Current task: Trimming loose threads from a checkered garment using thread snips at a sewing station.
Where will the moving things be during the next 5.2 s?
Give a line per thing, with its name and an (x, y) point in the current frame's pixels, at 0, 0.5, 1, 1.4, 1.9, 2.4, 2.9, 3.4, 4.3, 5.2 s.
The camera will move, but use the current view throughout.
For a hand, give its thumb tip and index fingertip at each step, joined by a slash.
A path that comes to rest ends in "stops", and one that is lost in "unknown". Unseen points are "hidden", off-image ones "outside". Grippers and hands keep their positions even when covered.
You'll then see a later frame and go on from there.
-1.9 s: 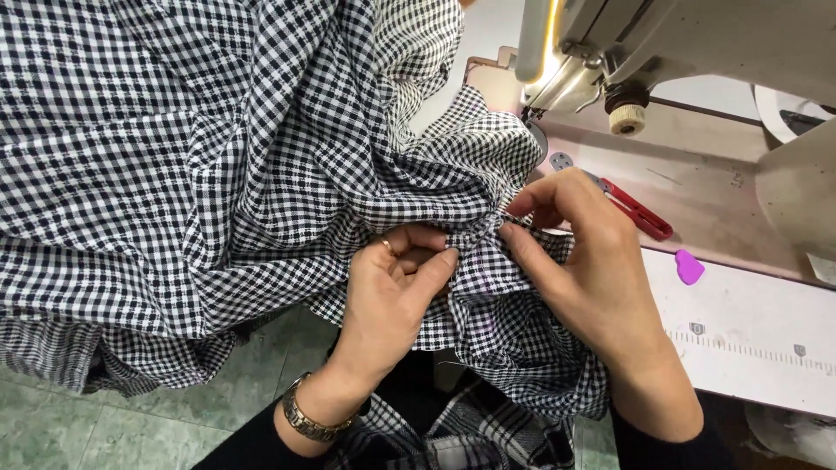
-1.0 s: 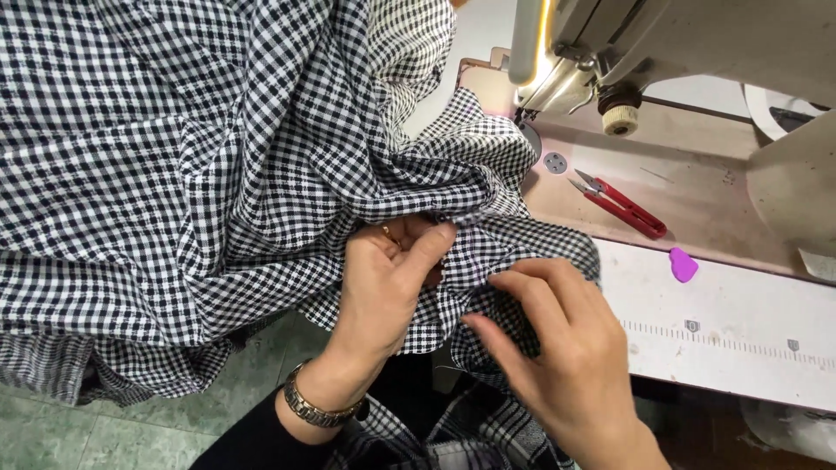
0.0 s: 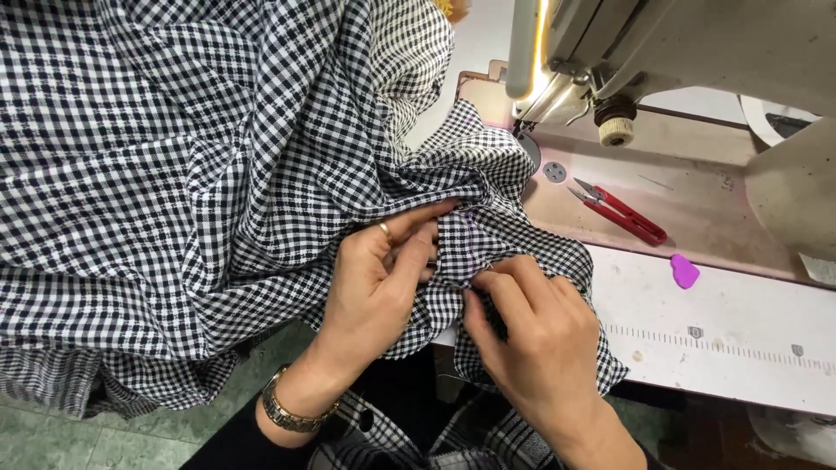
black and white checkered garment: (277, 192) (276, 190) (274, 190) (275, 188) (280, 183) (313, 180) (346, 161) (303, 173) (264, 153) (223, 163)
left hand: (431, 233)/(458, 205) (438, 240)/(456, 200) (452, 242)/(453, 203) (448, 242)/(451, 204) (445, 235)/(454, 207) (449, 224)/(447, 207) (464, 210)/(461, 193) (458, 214)/(458, 189) (435, 205)/(498, 206) (439, 151)/(386, 170)
right hand: (472, 284)/(481, 287) (488, 306)/(484, 302) (456, 327)/(454, 311) (531, 273)/(528, 278) (620, 205)/(615, 203) (721, 200)/(699, 199) (681, 187)/(672, 184) (538, 265)/(540, 248) (383, 353)/(416, 292) (514, 273)/(536, 309)

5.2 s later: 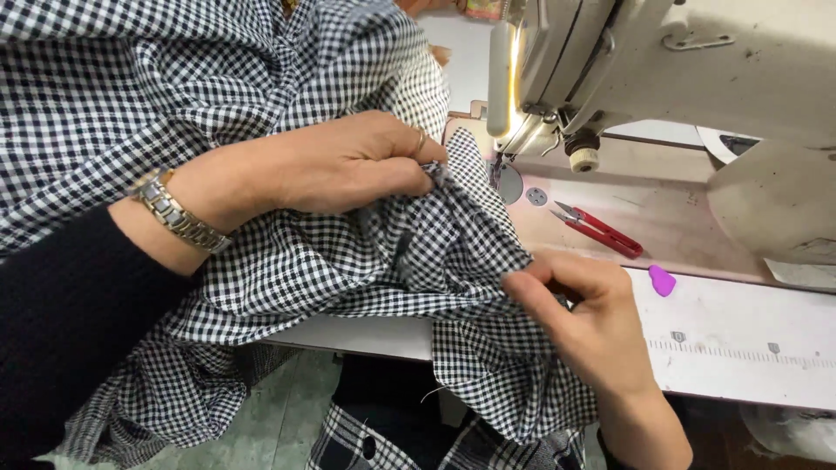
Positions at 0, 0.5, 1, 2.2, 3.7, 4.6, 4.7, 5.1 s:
black and white checkered garment: (255, 196) (250, 200) (250, 204) (300, 120) (306, 125) stops
left hand: (433, 180)/(389, 197) (406, 227)/(438, 162) (412, 222)/(438, 169) (446, 152)/(423, 161) (466, 165)/(444, 163) (449, 150)/(411, 142) (448, 148)/(408, 142) (445, 147)/(413, 151)
right hand: (503, 281)/(524, 312) (480, 284)/(517, 315) (477, 274)/(486, 250) (467, 202)/(464, 205) (470, 206)/(485, 213) stops

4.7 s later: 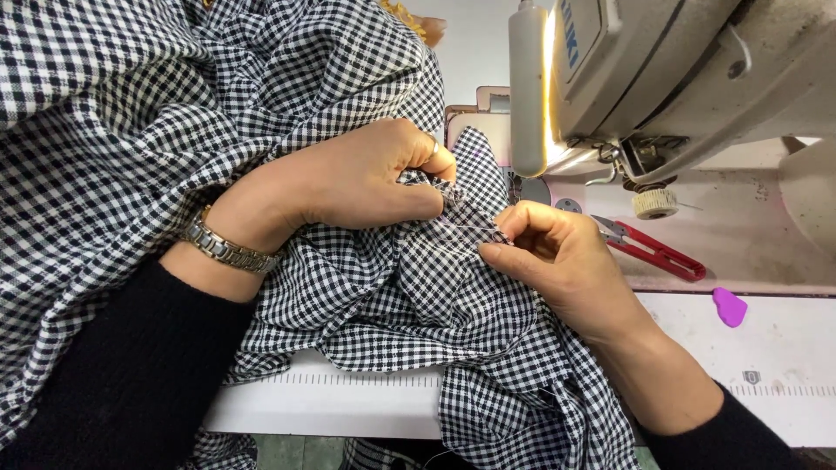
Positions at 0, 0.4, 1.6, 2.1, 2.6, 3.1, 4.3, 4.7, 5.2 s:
black and white checkered garment: (259, 189) (262, 189) (270, 183) (269, 182) (267, 191) (247, 292) (456, 253) (435, 231) (377, 255)
red thread snips: (650, 251) (650, 251) (650, 251) (650, 251) (650, 251) (650, 251) (657, 245) (635, 240) (626, 246)
left hand: (445, 198)/(391, 202) (440, 199)/(399, 212) (437, 196)/(440, 188) (424, 202)/(441, 191) (455, 224)/(469, 185) (469, 327)/(463, 279) (464, 281)/(451, 274) (479, 290)/(443, 314) (495, 283)/(509, 311)
right hand: (483, 249)/(500, 254) (482, 251)/(498, 256) (488, 250)/(505, 248) (490, 250)/(504, 249) (487, 249)/(498, 245) (488, 358)/(478, 320) (704, 280)/(707, 249) (692, 269)/(667, 235) (662, 251)/(660, 239)

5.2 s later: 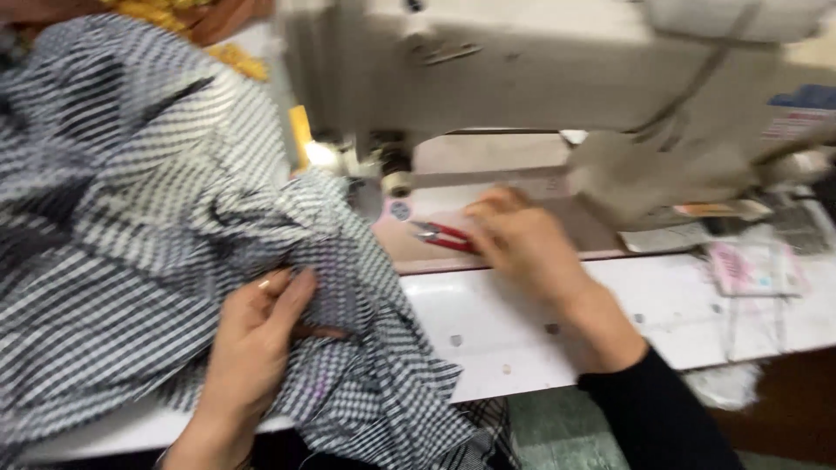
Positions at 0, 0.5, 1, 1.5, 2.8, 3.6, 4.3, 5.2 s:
black and white checkered garment: (176, 255) (69, 296) (68, 302) (75, 300) (83, 296) (87, 296) (94, 296) (96, 295)
red thread snips: (451, 238) (451, 233) (382, 296) (369, 280) stops
left hand: (312, 274)/(330, 299) (310, 278)/(289, 329) (308, 281)/(315, 300) (304, 282)/(319, 282) (309, 286)/(309, 293) stops
right hand: (469, 235)/(468, 226) (485, 255)/(456, 232) (358, 318)/(334, 306) (351, 298)/(338, 292) stops

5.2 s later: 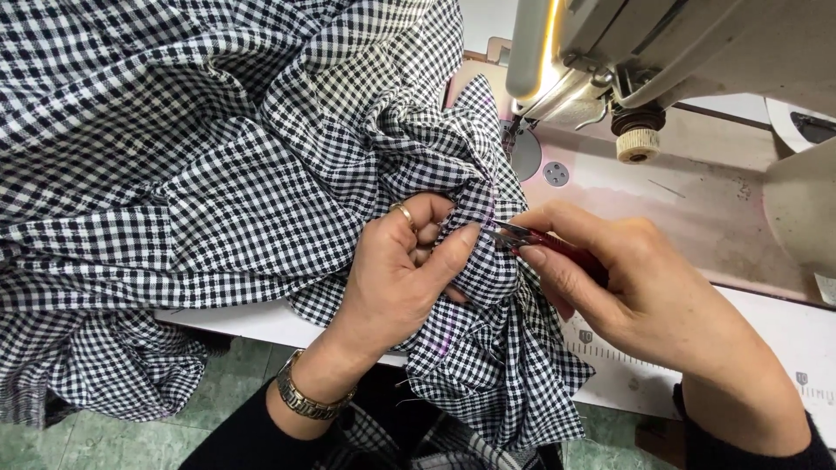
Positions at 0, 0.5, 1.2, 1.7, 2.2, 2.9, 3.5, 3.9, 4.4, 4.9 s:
red thread snips: (542, 242) (538, 240) (538, 238) (520, 243) (535, 238) (530, 250) stops
left hand: (474, 234)/(463, 231) (473, 235)/(467, 227) (474, 234)/(465, 227) (474, 237)/(467, 232) (473, 231)/(458, 236) (471, 230)/(462, 239) (475, 236)/(457, 243) (473, 235)/(459, 245) (476, 238)/(469, 250) (475, 236)/(467, 244)
right hand: (530, 257)/(503, 243) (530, 255)/(502, 245) (528, 252)/(502, 243) (527, 223)/(511, 271) (554, 212)/(534, 269) (533, 235)/(539, 284) (531, 234)/(543, 283) stops

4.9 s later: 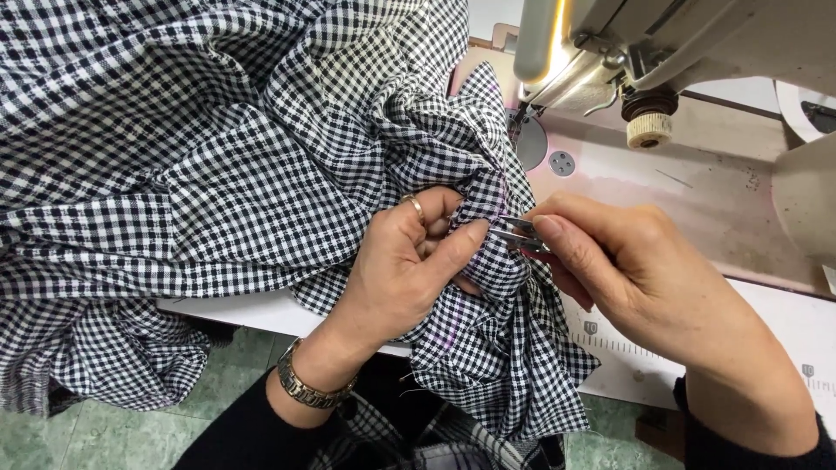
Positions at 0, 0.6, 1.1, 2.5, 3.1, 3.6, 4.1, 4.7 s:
black and white checkered garment: (264, 168) (265, 168) (264, 169) (259, 171) (251, 172) (244, 176) (225, 188) (171, 245)
red thread snips: (536, 242) (535, 242) (533, 241) (535, 233) (554, 254) (690, 204) (689, 195) hidden
left hand: (483, 230)/(474, 238) (482, 229)/(471, 238) (484, 231)/(477, 242) (482, 223)/(472, 250) (485, 224)/(450, 260) (479, 222)/(452, 260) (479, 266)/(471, 226) (464, 360)/(436, 341)
right hand: (542, 228)/(553, 275) (541, 230)/(539, 268) (542, 221)/(538, 270) (477, 254)/(527, 252) (514, 256)/(533, 268) (652, 216)/(669, 208) (673, 240)/(675, 209) (470, 243)/(464, 236)

